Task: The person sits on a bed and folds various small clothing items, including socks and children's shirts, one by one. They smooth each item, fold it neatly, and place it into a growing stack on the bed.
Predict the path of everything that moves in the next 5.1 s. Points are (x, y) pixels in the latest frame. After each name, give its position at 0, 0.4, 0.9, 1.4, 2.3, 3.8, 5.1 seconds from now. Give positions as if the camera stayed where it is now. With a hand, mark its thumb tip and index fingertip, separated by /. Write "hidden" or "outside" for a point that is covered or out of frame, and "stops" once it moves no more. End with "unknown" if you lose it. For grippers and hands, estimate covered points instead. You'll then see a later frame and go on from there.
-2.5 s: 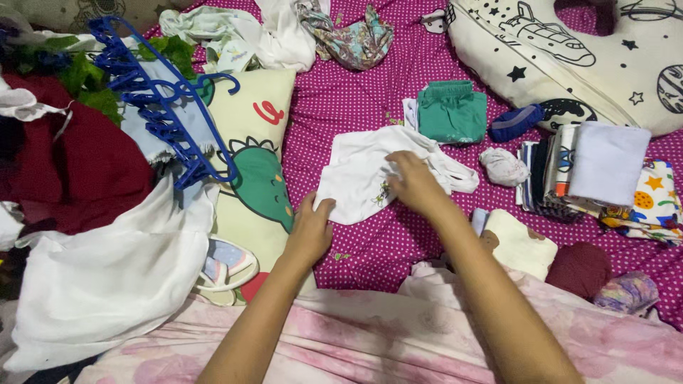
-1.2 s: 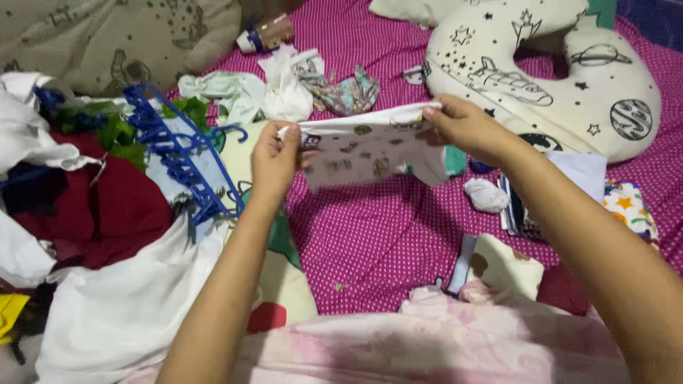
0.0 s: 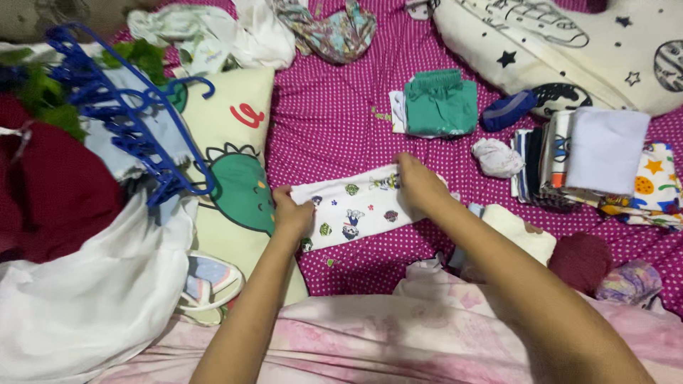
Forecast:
white puppy-print tank top: (357, 207) (363, 198) (370, 207) (366, 206) (360, 211) (352, 184) (351, 185)
left hand: (309, 201)/(286, 186) (334, 191)/(319, 166) (359, 232)/(337, 185) (398, 235)/(391, 191) (408, 202)/(393, 192) (332, 214)/(335, 196) (328, 182)/(321, 172)
right hand: (405, 178)/(398, 159) (382, 176)/(377, 150) (401, 192)/(401, 165) (445, 205)/(439, 180) (451, 146)/(446, 140) (389, 205)/(380, 181) (357, 160)/(359, 144)

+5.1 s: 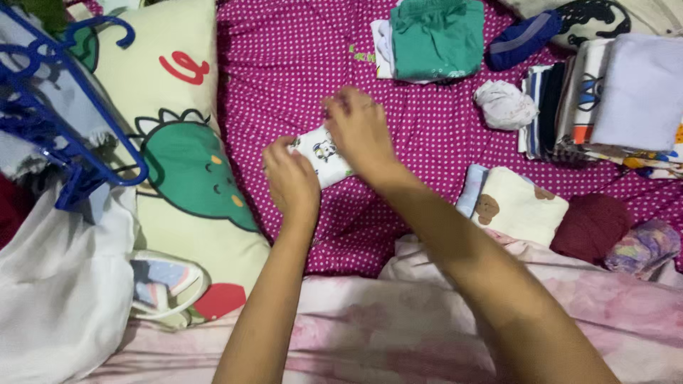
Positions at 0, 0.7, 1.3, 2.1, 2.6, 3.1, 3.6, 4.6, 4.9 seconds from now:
white puppy-print tank top: (322, 156) (313, 159) (386, 184) (378, 217) (334, 193) (310, 183) (382, 218) (643, 83) (659, 98)
folded cream bear-print and blue clothes: (516, 207) (516, 207) (514, 265) (491, 279) (496, 182) (431, 163) (433, 208) stops
left hand: (294, 155)/(285, 142) (285, 162)/(267, 150) (376, 211)/(377, 188) (357, 228)/(363, 197) (313, 206)/(322, 182) (289, 201)/(301, 176) (354, 209)/(367, 195) (570, 203)/(558, 176) (560, 204)/(556, 181)
right hand: (327, 124)/(329, 103) (326, 154)/(332, 121) (481, 236)/(451, 202) (508, 257)/(455, 224) (480, 170)/(473, 112) (433, 130)/(435, 117) (432, 140)/(443, 115) outside outside

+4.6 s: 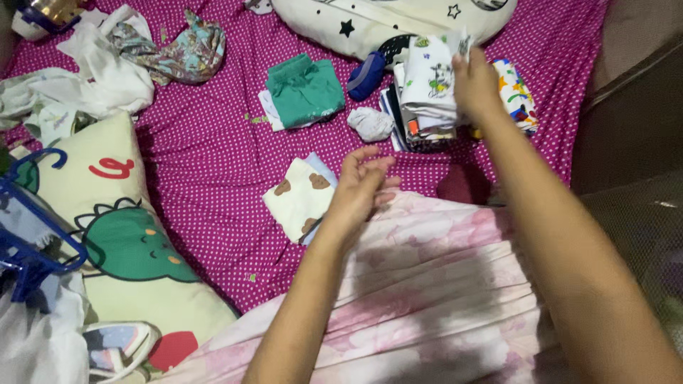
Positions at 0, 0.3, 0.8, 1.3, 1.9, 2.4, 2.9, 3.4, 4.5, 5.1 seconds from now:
white puppy-print tank top: (433, 75) (441, 80) (438, 83) (438, 78) (431, 83) (418, 88) (404, 84) (405, 91) hidden hidden
left hand: (381, 164)/(377, 150) (377, 167)/(377, 154) (375, 170)/(375, 157) (379, 169)/(381, 158) (339, 178)/(341, 168) (340, 179)/(342, 170) (360, 178)/(357, 164) (370, 181)/(370, 166) outside outside
right hand: (456, 57)/(465, 53) (461, 58)/(456, 56) (456, 73)/(468, 35) (414, 98)/(421, 58) (431, 71)/(441, 39) (397, 101)/(436, 50) (381, 109)/(400, 59) (383, 97)/(411, 55) outside outside

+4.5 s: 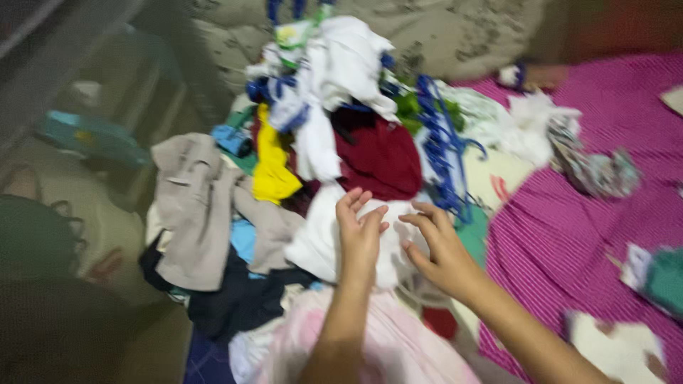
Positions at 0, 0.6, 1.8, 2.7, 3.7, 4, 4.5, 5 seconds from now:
folded cream bear-print and blue clothes: (617, 348) (617, 348) (617, 348) (598, 335) outside stops
white tank top with orange dinosaur: (317, 144) (306, 142) (439, 248) (536, 311) (625, 318) (633, 318) (641, 382) (600, 323)
left hand: (378, 211)/(357, 193) (317, 197)/(302, 191) (431, 234)/(426, 203) (529, 322)/(532, 287) (586, 294)/(594, 251) (552, 282)/(570, 255) (647, 353)/(657, 333) (601, 286)/(600, 270)
right hand: (404, 246)/(401, 217) (330, 164)/(320, 151) (575, 315)/(576, 292) (638, 340)/(644, 343) (643, 349)/(636, 326) outside (651, 360)/(682, 319) outside/(658, 348)

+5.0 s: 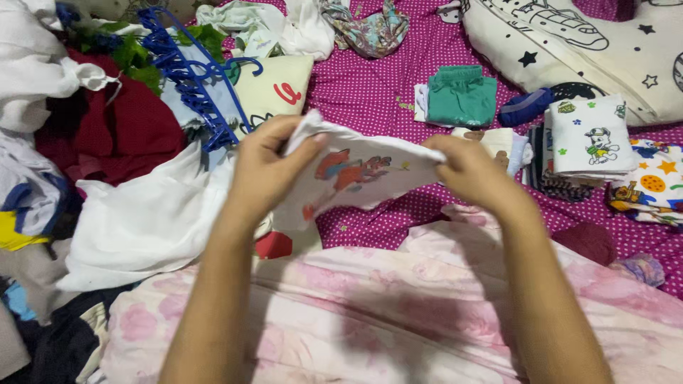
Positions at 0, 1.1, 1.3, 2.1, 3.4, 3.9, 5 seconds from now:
white tank top with orange dinosaur: (352, 171) (371, 184) (377, 197) (373, 169) (375, 169) (373, 168) (379, 164)
left hand: (324, 142)/(321, 126) (337, 236)/(335, 226) (339, 249)/(331, 244) (331, 162)/(323, 160) (341, 174)/(339, 156) (332, 161)/(320, 142) (328, 138)/(321, 138)
right hand: (439, 168)/(419, 156) (440, 220)/(433, 215) (443, 235)/(433, 230) (422, 136)/(422, 129) (418, 157)/(412, 154) (422, 145)/(417, 141) (430, 133)/(430, 136)

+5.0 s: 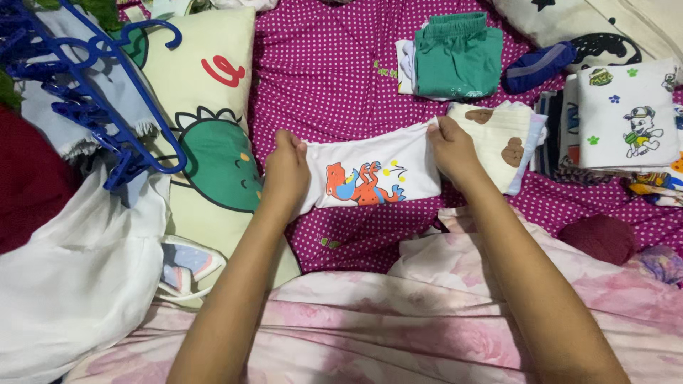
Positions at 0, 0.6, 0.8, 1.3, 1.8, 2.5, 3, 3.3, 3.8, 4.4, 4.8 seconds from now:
white tank top with orange dinosaur: (368, 171) (370, 167) (363, 168) (362, 175) (355, 178) (358, 205) (334, 251) (383, 299) (377, 299) (386, 275) (386, 278)
left hand: (301, 144)/(292, 142) (308, 141)/(298, 135) (308, 144)/(300, 123) (362, 197)/(336, 157) (332, 219)/(325, 205) (288, 273)/(280, 291) (324, 296)/(312, 251) (345, 287)/(364, 263) (334, 320)/(314, 264) (325, 273)/(317, 256) (346, 280)/(358, 270)
right hand: (431, 126)/(430, 128) (430, 124)/(435, 106) (416, 139)/(415, 109) (382, 171)/(390, 138) (382, 175)/(395, 139) (312, 196)/(303, 185) (354, 229)/(346, 249) (391, 265)/(379, 280) (410, 285)/(395, 283) (425, 270)/(406, 255) (414, 284)/(397, 272)

